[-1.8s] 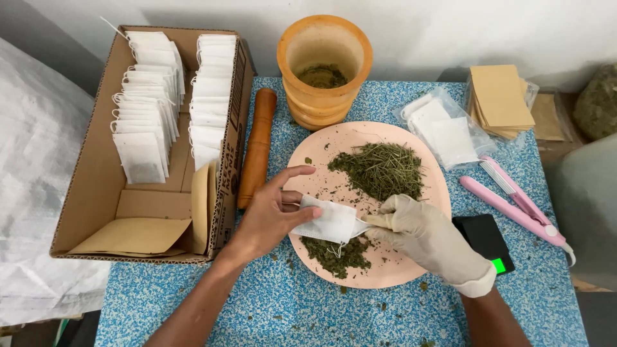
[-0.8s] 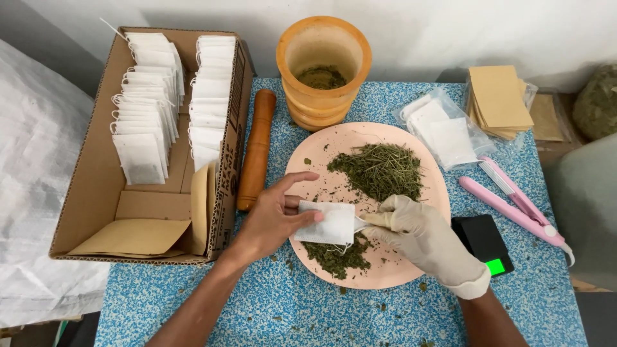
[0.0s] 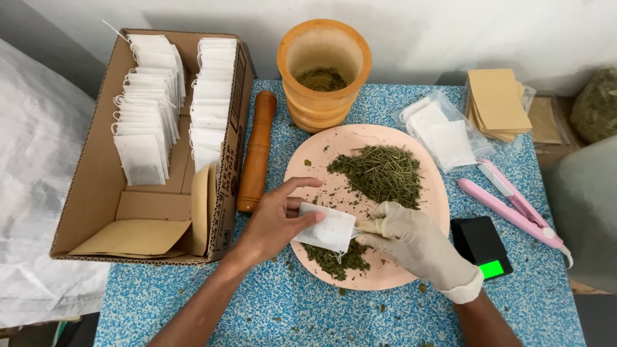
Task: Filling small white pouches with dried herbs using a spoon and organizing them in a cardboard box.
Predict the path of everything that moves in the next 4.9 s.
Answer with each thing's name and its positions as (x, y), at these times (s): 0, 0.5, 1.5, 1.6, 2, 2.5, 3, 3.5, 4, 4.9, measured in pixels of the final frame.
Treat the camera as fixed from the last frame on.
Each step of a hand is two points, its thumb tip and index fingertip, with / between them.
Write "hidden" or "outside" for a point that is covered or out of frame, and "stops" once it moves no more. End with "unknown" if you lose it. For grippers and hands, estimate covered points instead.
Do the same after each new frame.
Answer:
white drawstring pouch: (326, 228) (326, 225) (320, 212) (321, 211) (330, 209) (359, 190) (358, 184) (356, 180) (355, 182) (352, 177)
white plastic spoon: (359, 231) (362, 230) (377, 212) (375, 216) (371, 218) (365, 220) stops
left hand: (320, 217)/(321, 185) (321, 217)/(321, 184) (316, 209)/(315, 177) (317, 208)/(317, 177) (327, 209)/(326, 181) (352, 199)/(353, 191) (356, 199)/(351, 194) (351, 198)/(348, 196) (347, 198)/(346, 200) (359, 203)/(360, 197)
right hand: (363, 241)/(350, 224) (367, 242)/(356, 218) (375, 225)/(377, 213) (376, 220)/(380, 215) (351, 214)/(350, 213) (370, 179)/(370, 172) (353, 196)/(358, 180) (350, 205)/(354, 201) (357, 195)/(359, 193) (358, 198)/(356, 196)

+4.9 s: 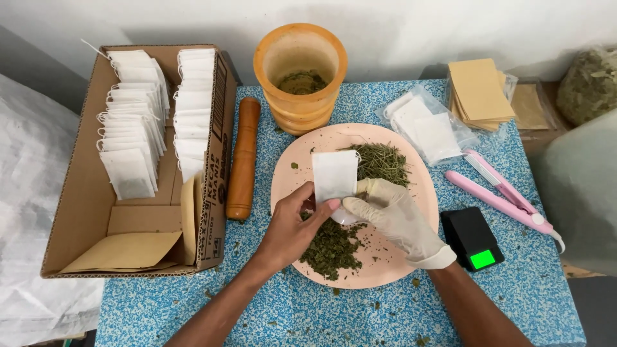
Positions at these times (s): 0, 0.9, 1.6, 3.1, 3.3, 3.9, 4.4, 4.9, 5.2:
white drawstring pouch: (335, 176) (346, 183) (344, 180) (479, 217) (479, 217) (479, 217) (418, 197) (311, 192) (189, 156)
left hand: (339, 202)/(342, 197) (336, 202)/(336, 203) (338, 203)/(338, 208) (344, 211)/(347, 207) (344, 210)/(347, 206) (343, 209)/(346, 208) (364, 218)/(363, 187) (302, 189)/(301, 185) (180, 157)/(180, 135)
right hand: (340, 197)/(339, 195) (325, 198)/(333, 188) (337, 193)/(337, 187) (529, 214)/(555, 204) (508, 221)/(535, 231) (502, 210)/(526, 213) (448, 199)/(448, 189) (322, 193)/(335, 163) (197, 146)/(196, 141)

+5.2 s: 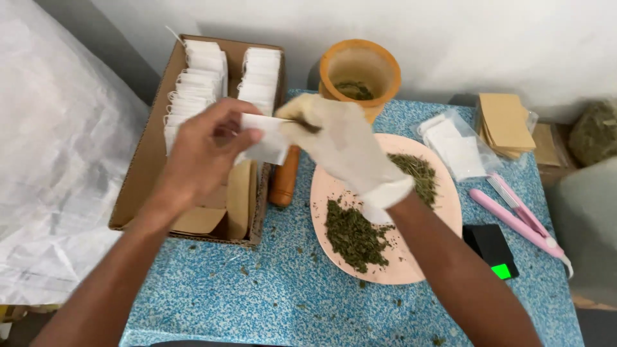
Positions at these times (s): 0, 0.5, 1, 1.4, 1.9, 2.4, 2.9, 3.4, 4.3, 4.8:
white drawstring pouch: (264, 138) (184, 156) (186, 155) (190, 153) (185, 155) stops
white drawstring pouch: hidden hidden hidden hidden hidden hidden hidden (469, 159) (383, 196) (391, 198)
clear plastic bag of empty pouches: (456, 146) (456, 146) (456, 146) (456, 146) (456, 146) (456, 146) (458, 140) (467, 141) stops
left hand: (259, 137)/(259, 118) (181, 169)/(162, 96) (182, 169)/(187, 98) (184, 167)/(184, 104) (285, 160)/(281, 134) (435, 178)/(431, 161) (462, 174)/(460, 169) (460, 169)/(461, 167) (386, 185)/(378, 193) (386, 200)/(389, 198)
right hand: (282, 128)/(278, 125) (197, 142)/(201, 145) (210, 128)/(214, 126) (208, 129)/(225, 129) (287, 143)/(292, 133) (457, 185)/(460, 179) (469, 178)/(467, 170) (490, 179)/(489, 182) (399, 192)/(393, 181) (400, 200)/(396, 188)

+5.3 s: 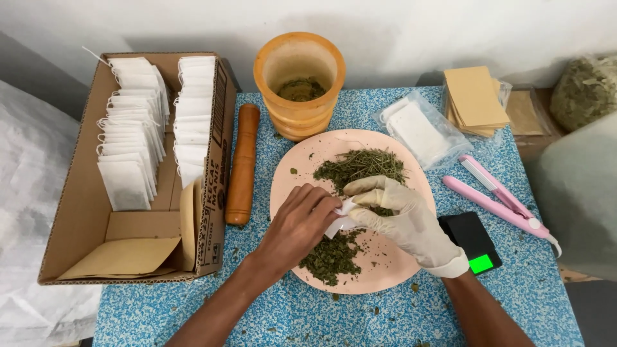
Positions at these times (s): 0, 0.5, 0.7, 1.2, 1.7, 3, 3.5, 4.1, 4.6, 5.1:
white drawstring pouch: (340, 217) (345, 217) (348, 209) (339, 206) (346, 208) (321, 196) (312, 201) (311, 203) (314, 207) (312, 208)
white plastic spoon: (357, 223) (357, 223) (357, 223) (357, 223) (357, 223) (370, 223) (365, 200) (398, 193) (372, 210) (382, 204)
left hand: (338, 211)/(339, 209) (342, 216)/(344, 210) (341, 213)/(341, 202) (349, 219)/(343, 194) (340, 207)/(341, 205) (329, 215)/(325, 183) (320, 220)/(312, 186) (322, 220)/(313, 186) (325, 222)/(317, 192) (323, 222)/(316, 187)
right hand: (346, 215)/(345, 202) (349, 215)/(352, 201) (355, 208)/(356, 202) (351, 208)/(348, 198) (361, 200)/(351, 195) (379, 233)/(372, 217) (370, 214)/(363, 199) (411, 182)/(392, 184) (377, 193)/(364, 204) (394, 183)/(375, 196)

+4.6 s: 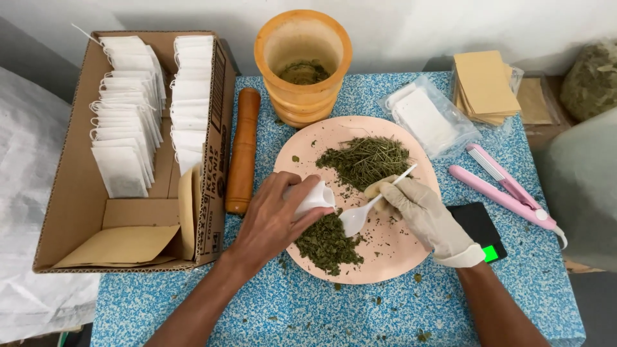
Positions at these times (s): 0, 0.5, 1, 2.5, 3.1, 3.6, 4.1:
white drawstring pouch: (315, 199) (313, 199) (322, 207) (304, 191) (302, 192) (304, 193) (321, 207)
white plastic spoon: (374, 201) (384, 196) (394, 181) (361, 189) (363, 196) (387, 188) (382, 178)
left hand: (326, 213)/(319, 183) (324, 214)/(317, 177) (332, 229)/(328, 183) (314, 201)/(305, 168) (316, 203)/(305, 166) (317, 207)/(305, 166) (332, 225)/(327, 183)
right hand: (380, 184)/(366, 195) (398, 174)/(378, 188) (419, 160)/(396, 167) (375, 176)/(360, 183) (377, 177)/(364, 189) (409, 162)/(391, 174) (404, 158)/(389, 166)

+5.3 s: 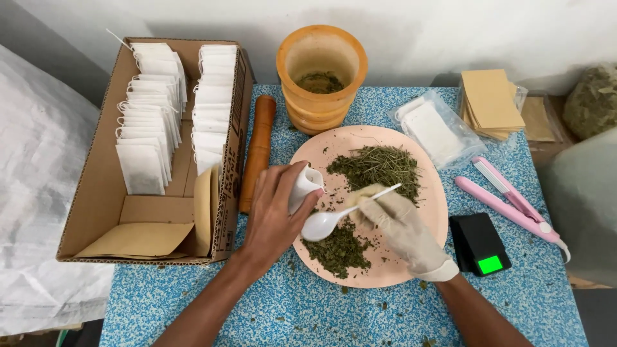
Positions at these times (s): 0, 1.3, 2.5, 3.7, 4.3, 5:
white drawstring pouch: (306, 188) (305, 187) (319, 196) (317, 200) (322, 204) (315, 200)
white plastic spoon: (347, 211) (355, 191) (390, 198) (398, 181) (365, 209) (375, 223)
left hand: (318, 195)/(305, 165) (318, 192)/(302, 162) (330, 207)/(320, 171) (328, 213)/(315, 179) (331, 219)/(318, 182) (327, 211)/(313, 178)
right hand: (360, 198)/(346, 204) (362, 170)/(354, 185) (401, 205)/(388, 197) (418, 163)/(402, 173) (364, 216)/(354, 200) (384, 240)/(376, 219)

